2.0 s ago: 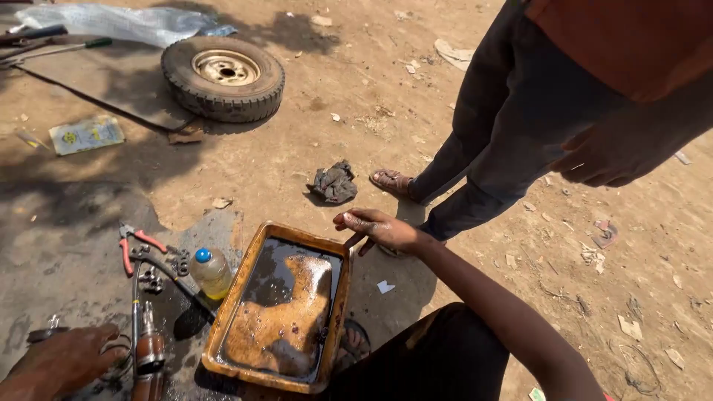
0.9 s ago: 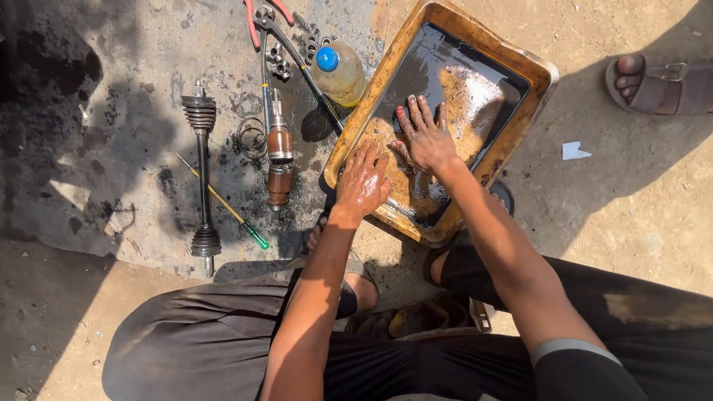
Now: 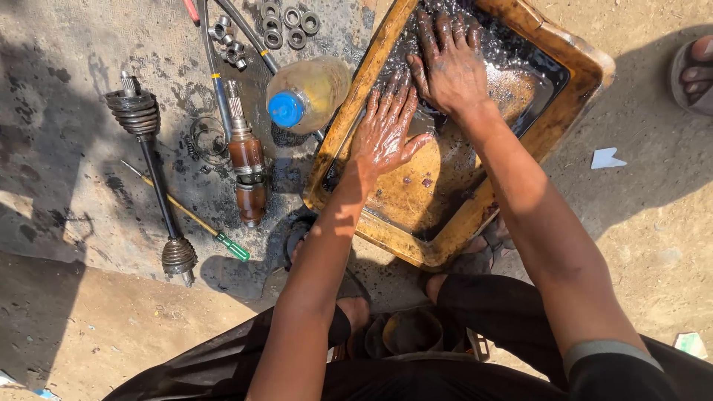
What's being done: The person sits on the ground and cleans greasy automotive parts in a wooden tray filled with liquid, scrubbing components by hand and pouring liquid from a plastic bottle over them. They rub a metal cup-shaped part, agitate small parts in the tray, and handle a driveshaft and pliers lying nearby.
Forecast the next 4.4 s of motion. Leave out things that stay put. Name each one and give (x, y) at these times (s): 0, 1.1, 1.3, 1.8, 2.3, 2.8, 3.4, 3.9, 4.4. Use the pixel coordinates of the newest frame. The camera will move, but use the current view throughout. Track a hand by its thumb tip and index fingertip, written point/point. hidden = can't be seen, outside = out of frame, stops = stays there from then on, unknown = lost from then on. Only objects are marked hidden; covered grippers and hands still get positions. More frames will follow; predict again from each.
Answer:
left hand: (431, 134)/(413, 86) (408, 124)/(407, 101) (471, 148)/(458, 106) (449, 72)/(450, 36) (442, 151)/(446, 109) (422, 123)/(401, 115) (397, 118)/(402, 112) (418, 131)/(397, 110) (439, 145)/(460, 116)
right hand: (408, 55)/(416, 16) (510, 82)/(451, 57) (503, 100)/(451, 63) (484, 126)/(417, 97) (443, 129)/(428, 92) (407, 140)/(447, 108) (392, 174)/(396, 114) (418, 157)/(398, 113) (398, 179)/(402, 162)

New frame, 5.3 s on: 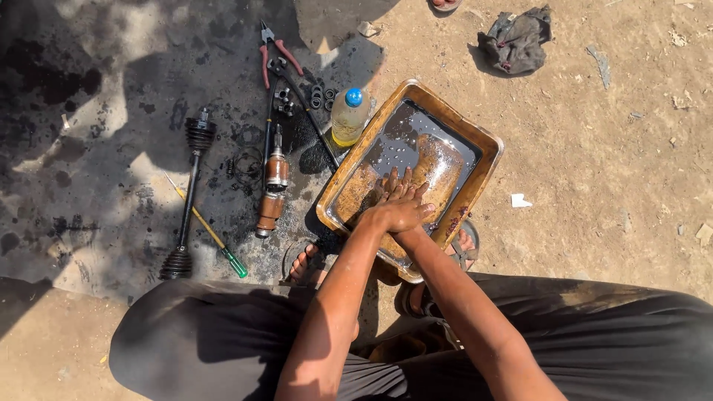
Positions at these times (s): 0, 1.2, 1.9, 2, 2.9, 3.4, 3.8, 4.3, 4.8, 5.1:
left hand: (421, 211)/(421, 199) (422, 221)/(407, 197) (446, 226)/(420, 208) (446, 215)/(419, 199) (417, 206)/(401, 197) (365, 149)/(379, 144) (390, 175)/(387, 156) (394, 140)/(408, 130) (421, 172)/(395, 149) (397, 154)/(386, 146)
right hand: (383, 208)/(399, 189) (378, 199)/(383, 179) (402, 197)/(409, 181) (391, 194)/(397, 177) (372, 216)/(369, 200) (401, 171)/(395, 159) (417, 181)/(403, 164) (405, 174)/(394, 168) (430, 160)/(395, 164) (424, 160)/(389, 149)

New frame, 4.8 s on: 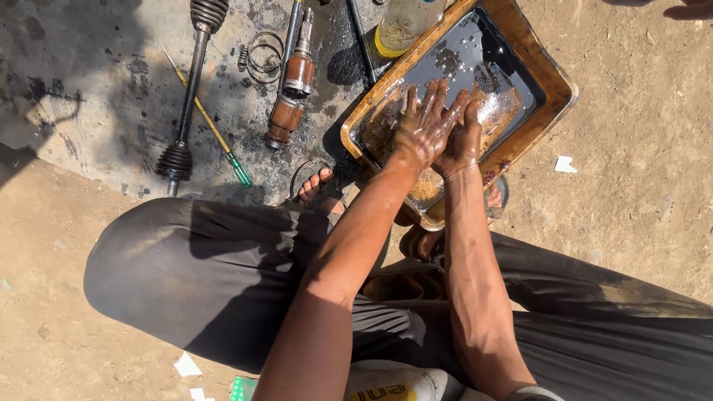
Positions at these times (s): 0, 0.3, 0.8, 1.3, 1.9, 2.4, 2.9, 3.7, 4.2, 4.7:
clear plastic bottle with blue cap: (407, 22) (407, 22) (407, 22) (427, 43) (495, 96) (487, 83) (475, 69) (501, 76) (494, 75) (499, 81)
left hand: (472, 106)/(448, 69) (457, 77)/(439, 63) (362, 9)/(421, 34) (444, 59)/(440, 51) (463, 120)/(480, 95) (476, 122)/(464, 76) (473, 108)/(456, 61) (480, 112)/(465, 59) (466, 112)/(445, 57) (475, 116)/(458, 68)
right hand: (489, 93)/(441, 89) (488, 92)/(442, 68) (490, 110)/(456, 105) (495, 119)/(452, 107) (482, 112)/(450, 90) (447, 111)/(431, 104) (423, 128)/(436, 101) (397, 139)/(408, 118) (422, 154)/(421, 126) (401, 135)/(408, 109)

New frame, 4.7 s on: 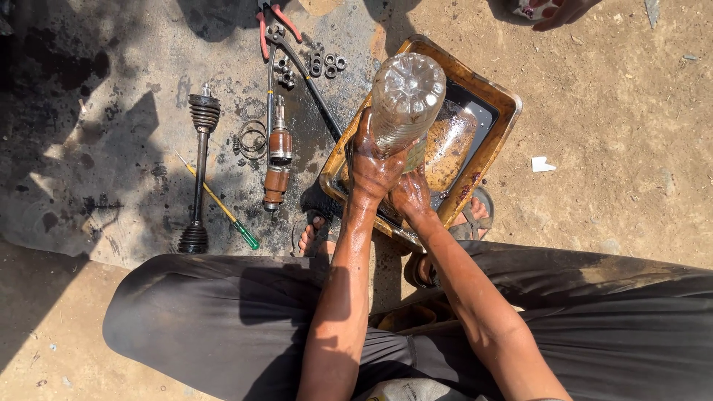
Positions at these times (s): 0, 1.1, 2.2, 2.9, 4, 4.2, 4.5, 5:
clear plastic bottle with blue cap: (405, 108) (469, 126) (441, 120) hidden (426, 126) (444, 123) (438, 117) (370, 87)
left hand: (419, 141)/(393, 108) (454, 168)/(430, 111) (430, 167)/(403, 116) unknown
right hand: (380, 175)/(382, 152) (382, 179)/(394, 153) (440, 135)/(406, 142) (481, 98)/(449, 135) (457, 122)/(419, 110) (445, 124)/(416, 115) (401, 123)/(400, 110) (381, 155)/(384, 133)

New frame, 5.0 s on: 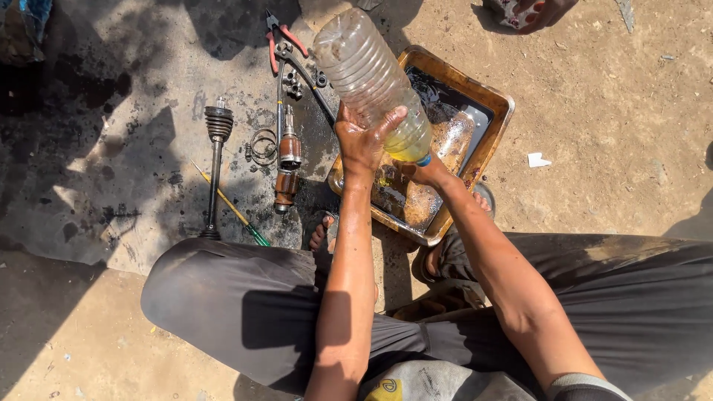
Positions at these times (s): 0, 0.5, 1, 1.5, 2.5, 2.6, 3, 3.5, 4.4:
clear plastic bottle with blue cap: (372, 86) (420, 90) (453, 98) (476, 83) (436, 85) (446, 83) (486, 76) (465, 95) (451, 113)
left hand: (402, 111)/(379, 84) (397, 103)/(399, 87) (406, 110)/(418, 82) (358, 128)/(413, 121) (387, 137)/(399, 145) (396, 135)/(404, 141) (415, 130)/(420, 155) (425, 144)/(423, 157) (449, 172)/(420, 140)
right hand: (384, 154)/(386, 134) (391, 144)/(408, 96) (407, 145)/(425, 112) (432, 118)/(454, 93) (398, 133)/(412, 118) (404, 127)/(420, 109) (437, 106)/(454, 92) (435, 120)/(449, 103) (427, 124)/(436, 112)

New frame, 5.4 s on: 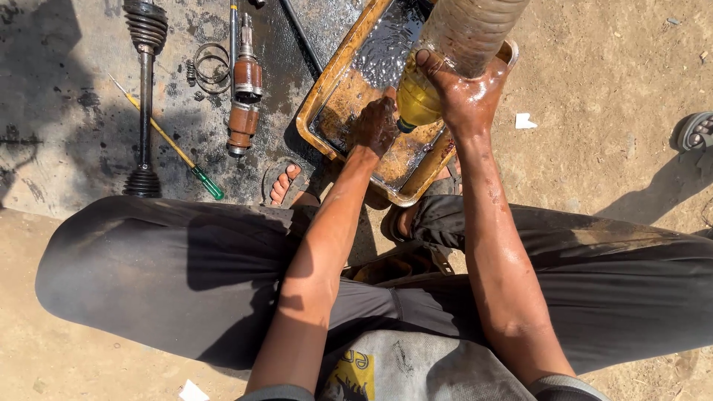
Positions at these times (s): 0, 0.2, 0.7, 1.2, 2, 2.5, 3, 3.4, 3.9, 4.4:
clear plastic bottle with blue cap: (459, 45) (423, 55) (434, 59) (440, 34) (550, 30) (509, 41) (503, 46) (492, 47) (469, 50) (475, 56)
left hand: (398, 111)/(394, 103) (400, 126)/(394, 114) (402, 111)/(395, 104) (403, 83)/(406, 82) (397, 80)/(391, 81) (403, 87)/(394, 76) (405, 88)/(392, 72) (378, 64)/(390, 82) (400, 74)/(409, 84) (399, 75)/(409, 85)
right hand: (420, 61)/(440, 47) (386, 72)/(403, 57) (398, 69)/(414, 51) (396, 70)/(411, 58) (498, 34)/(521, 29) (478, 41)/(499, 31) (480, 44)/(509, 31) (473, 45)/(497, 31) (441, 49)/(462, 33) (447, 37)/(461, 34)

